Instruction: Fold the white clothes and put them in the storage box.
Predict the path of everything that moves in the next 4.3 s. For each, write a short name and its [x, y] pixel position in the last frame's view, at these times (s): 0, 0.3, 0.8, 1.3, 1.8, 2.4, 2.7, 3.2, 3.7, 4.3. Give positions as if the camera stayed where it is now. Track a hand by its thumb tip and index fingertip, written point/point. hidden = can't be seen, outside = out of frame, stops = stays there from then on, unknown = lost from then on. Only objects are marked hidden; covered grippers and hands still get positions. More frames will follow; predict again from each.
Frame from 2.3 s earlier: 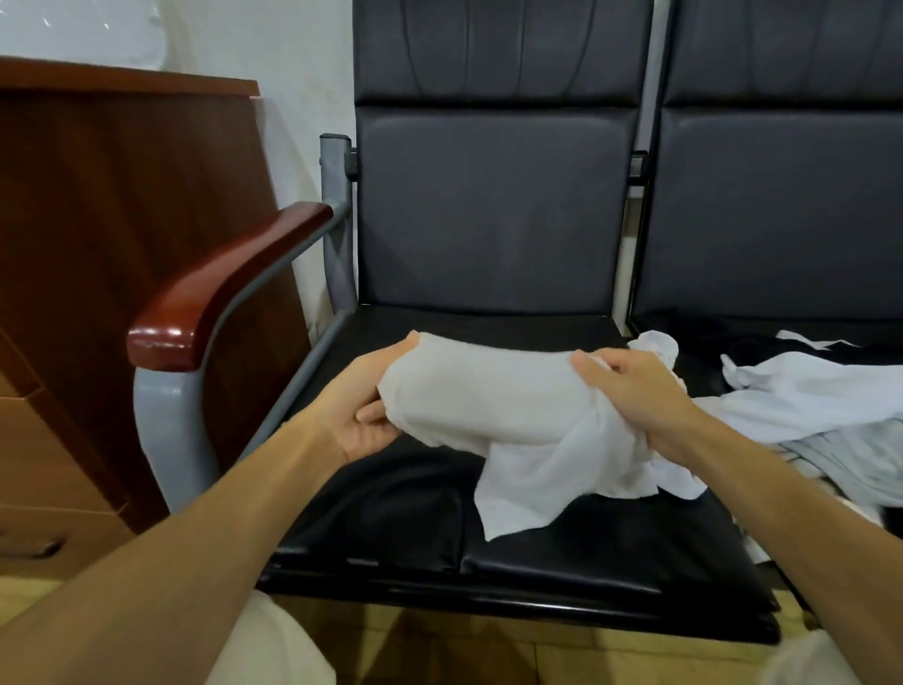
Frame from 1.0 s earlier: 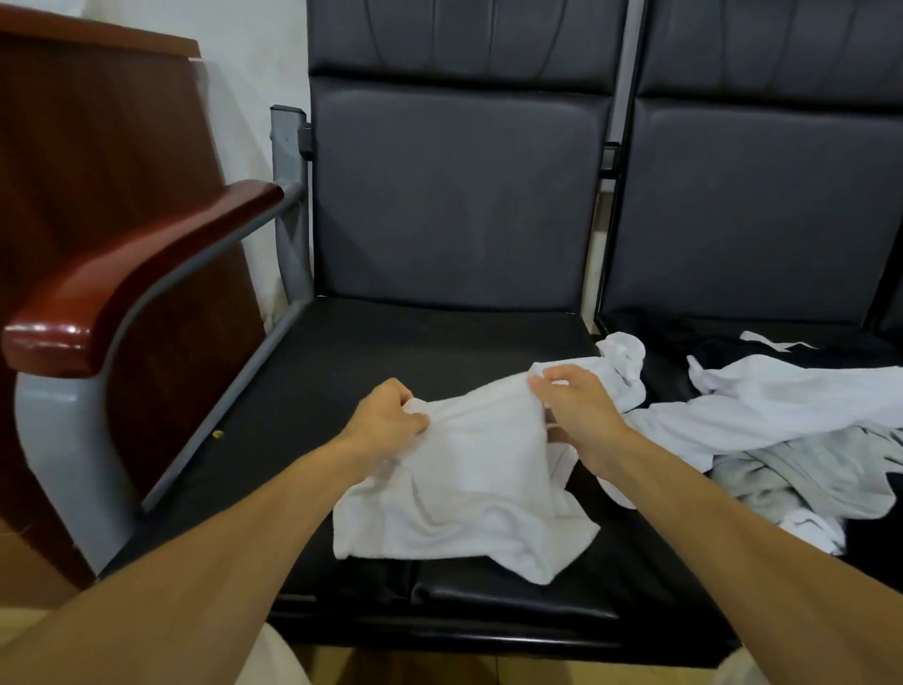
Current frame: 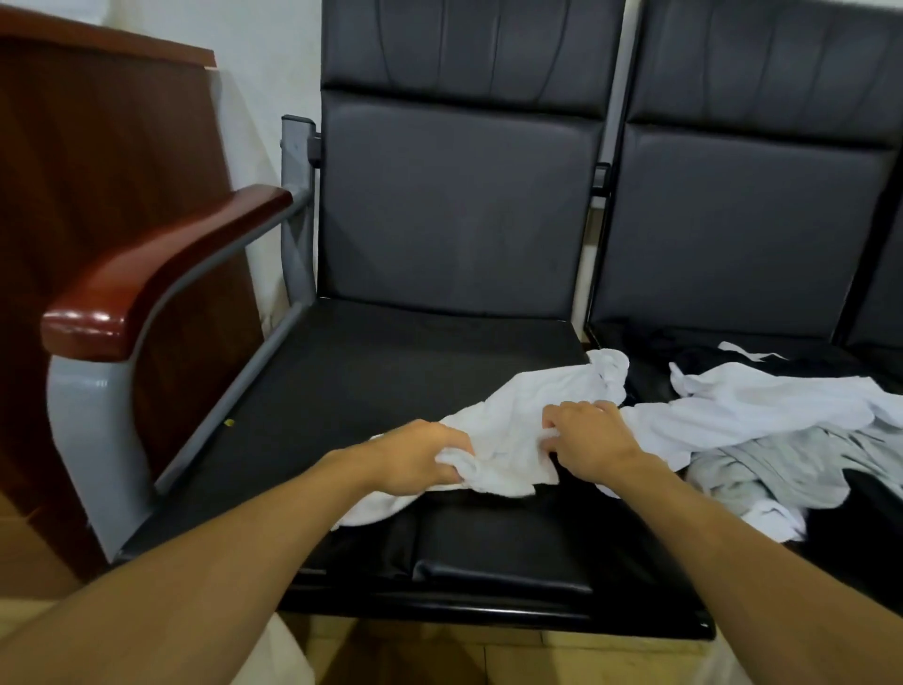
white sleeveless undershirt: [505, 431] [437, 431] [459, 427] [404, 425] [454, 524] [407, 524] [433, 506] [515, 493] [485, 480] [462, 504]
left hand: [466, 471]/[470, 473] [336, 377]/[327, 374] [432, 390]/[435, 390] [293, 334]/[312, 339] [299, 354]/[313, 360] [432, 334]/[437, 339] [455, 330]/[460, 327] [488, 504]/[494, 457] [375, 356]/[395, 356] [338, 394]/[321, 390]
right hand: [546, 431]/[547, 421] [528, 395]/[538, 398] [464, 373]/[466, 378] [502, 418]/[534, 415] [474, 503]/[509, 508] [426, 428]/[401, 430] [459, 404]/[443, 401] [560, 384]/[555, 395] [562, 393]/[555, 380] [539, 434]/[556, 424]

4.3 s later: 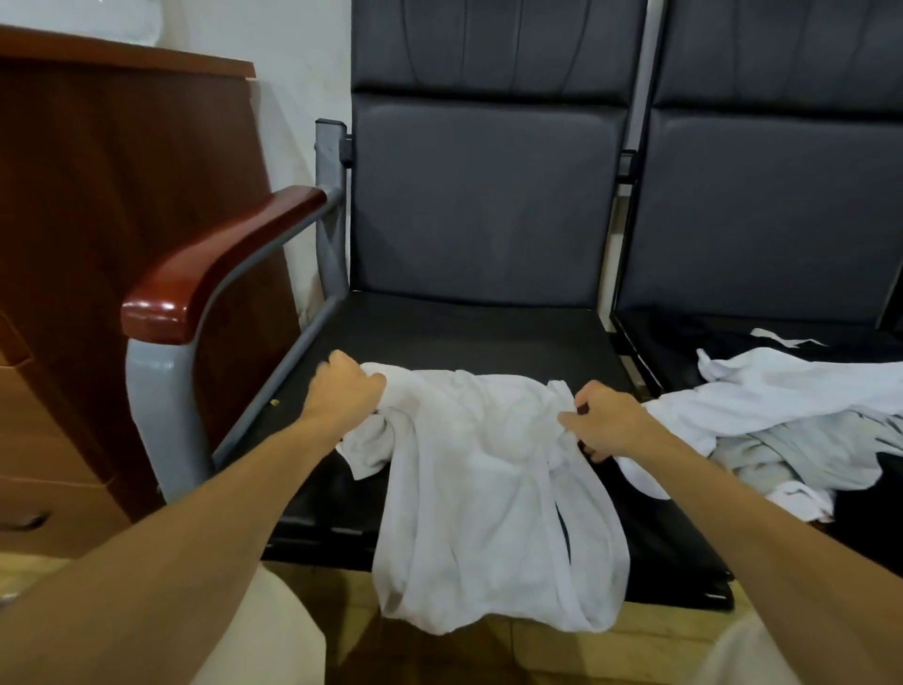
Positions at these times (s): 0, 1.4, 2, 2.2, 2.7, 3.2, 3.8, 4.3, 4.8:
white sleeveless undershirt: [487, 480] [466, 474] [468, 491] [473, 487] [470, 485] [468, 494] [453, 516] [510, 397] [498, 487]
left hand: [370, 377]/[355, 374] [310, 359]/[296, 349] [323, 385]/[290, 358] [336, 403]/[359, 393] [345, 407]/[367, 406] [338, 382]/[336, 396] [336, 343]/[346, 350] [392, 83]/[438, 104] [292, 81]/[322, 122]
right hand: [560, 415]/[578, 407] [621, 378]/[610, 373] [590, 454]/[553, 444] [584, 446]/[556, 441] [576, 434]/[562, 439] [589, 395]/[585, 412] [576, 385]/[591, 411] [681, 118]/[668, 140] [693, 200]/[666, 218]

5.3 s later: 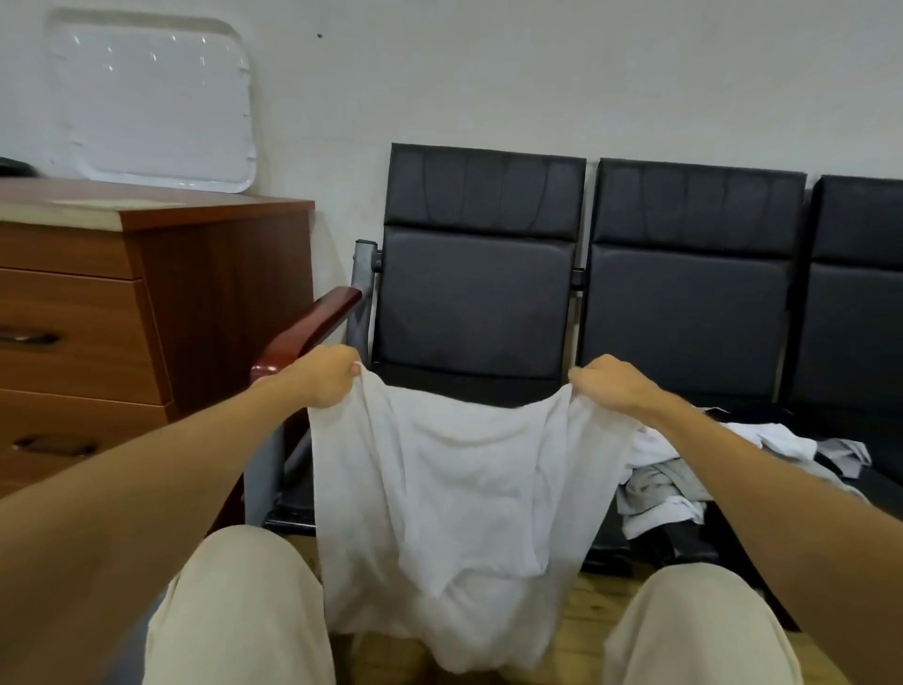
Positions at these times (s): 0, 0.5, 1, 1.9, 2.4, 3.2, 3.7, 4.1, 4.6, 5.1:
white sleeveless undershirt: [459, 501] [458, 528] [455, 479] [444, 473] [440, 465] [462, 468] [458, 470] [459, 461] [453, 482] [460, 475]
left hand: [353, 361]/[353, 373] [372, 402]/[362, 417] [371, 352]/[365, 361] [410, 446]/[415, 422] [424, 540]/[410, 514] [422, 484]/[418, 468] [339, 464]/[329, 464] [333, 415]/[335, 420] [371, 443]/[378, 455] [404, 424]/[405, 441]
right hand: [576, 376]/[589, 399] [577, 392]/[584, 394] [541, 365]/[548, 366] [505, 443]/[497, 427] [490, 554]/[494, 526] [530, 497]/[545, 510] [561, 455]/[557, 459] [548, 436]/[556, 451] [528, 455]/[527, 470] [511, 396]/[506, 403]

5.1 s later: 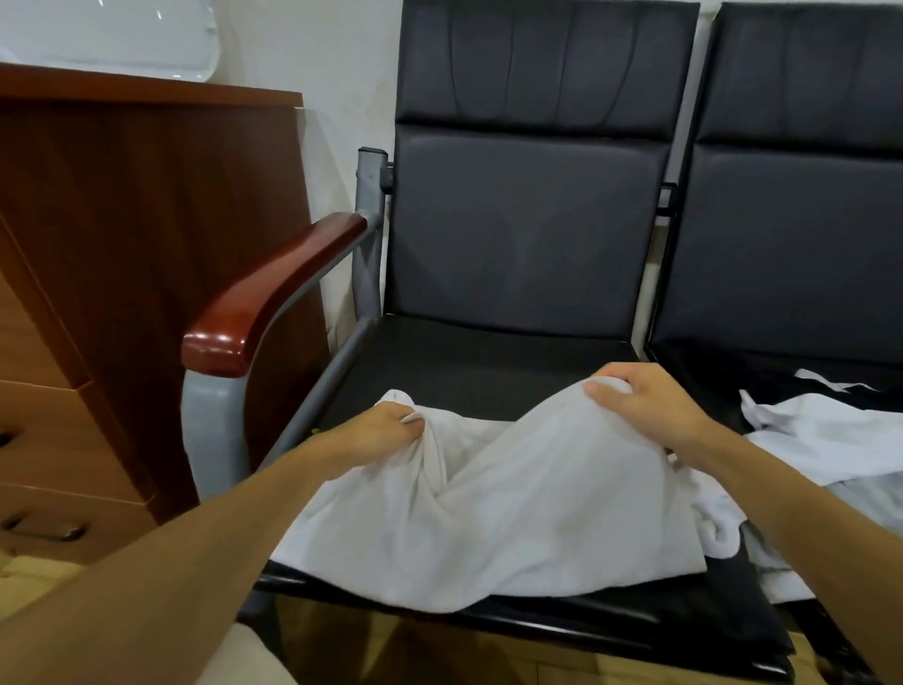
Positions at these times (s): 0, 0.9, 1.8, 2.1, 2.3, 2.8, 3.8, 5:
white sleeveless undershirt: [508, 501] [481, 474] [471, 456] [490, 479] [498, 500] [455, 495] [505, 500] [523, 517]
left hand: [424, 416]/[427, 437] [348, 374]/[354, 380] [411, 427]/[419, 387] [429, 488]/[437, 467] [431, 502]/[440, 477] [357, 448]/[309, 409] [423, 388]/[418, 397] [498, 517]/[510, 488]
right hand: [589, 381]/[579, 392] [596, 423]/[594, 431] [534, 476]/[531, 445] [583, 515]/[555, 477] [574, 526]/[569, 501] [481, 491]/[477, 466] [547, 415]/[531, 404] [610, 481]/[580, 469]

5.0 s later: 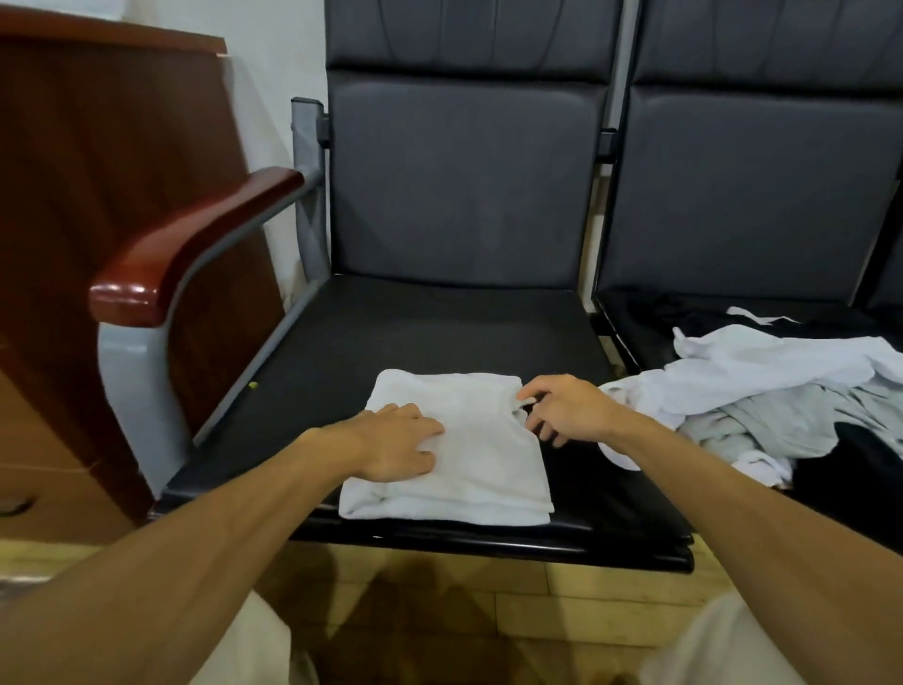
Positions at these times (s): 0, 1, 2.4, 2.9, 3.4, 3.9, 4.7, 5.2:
white sleeveless undershirt: [454, 448] [448, 454] outside outside outside outside hidden hidden
white garment with label: [748, 370] [748, 370] [748, 370] [748, 370] [748, 370] [748, 370] [778, 342] [705, 343]
left hand: [433, 451]/[449, 426] [438, 423]/[453, 439] outside outside outside [207, 389]/[220, 405] [636, 391]/[622, 386] [604, 356]/[597, 369]
right hand: [541, 412]/[515, 404] [538, 402]/[536, 401] [91, 337]/[97, 282] outside [34, 601]/[31, 600] [326, 403]/[324, 418] [697, 374]/[718, 348] [705, 337]/[702, 347]

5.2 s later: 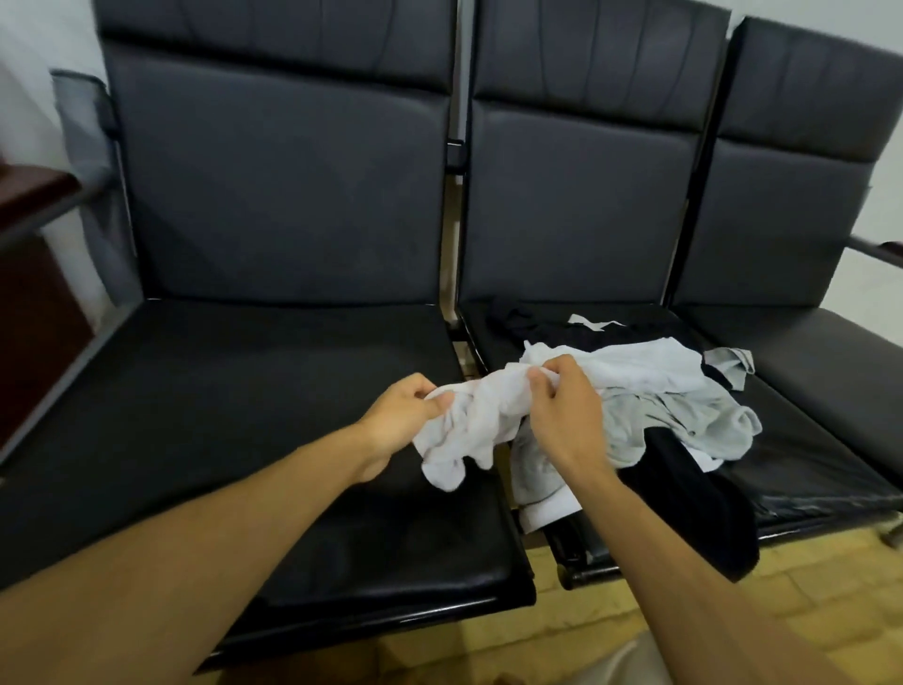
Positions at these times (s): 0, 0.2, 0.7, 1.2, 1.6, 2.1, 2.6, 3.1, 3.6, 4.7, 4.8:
white garment with label: [529, 388] [443, 375] [255, 474] [282, 446] [297, 440] [306, 464] [295, 496] [256, 530] [231, 523] [233, 599] [228, 606]
left hand: [450, 393]/[444, 407] [365, 342]/[385, 358] [169, 466]/[189, 456] [190, 385]/[201, 401] [136, 415]/[143, 397] [285, 479]/[288, 443] [222, 439]/[246, 445] [121, 491]/[147, 498] [127, 487]/[158, 493] [92, 558]/[105, 521] [92, 540]/[105, 501]
right hand: [538, 367]/[537, 376] [485, 336]/[483, 353] [323, 412]/[325, 406] [328, 378]/[318, 387] [342, 341]/[349, 353] [356, 452]/[364, 453] [340, 457]/[342, 475] [358, 487]/[350, 499] [274, 523]/[283, 498] [339, 485]/[341, 476] [338, 464]/[341, 458]

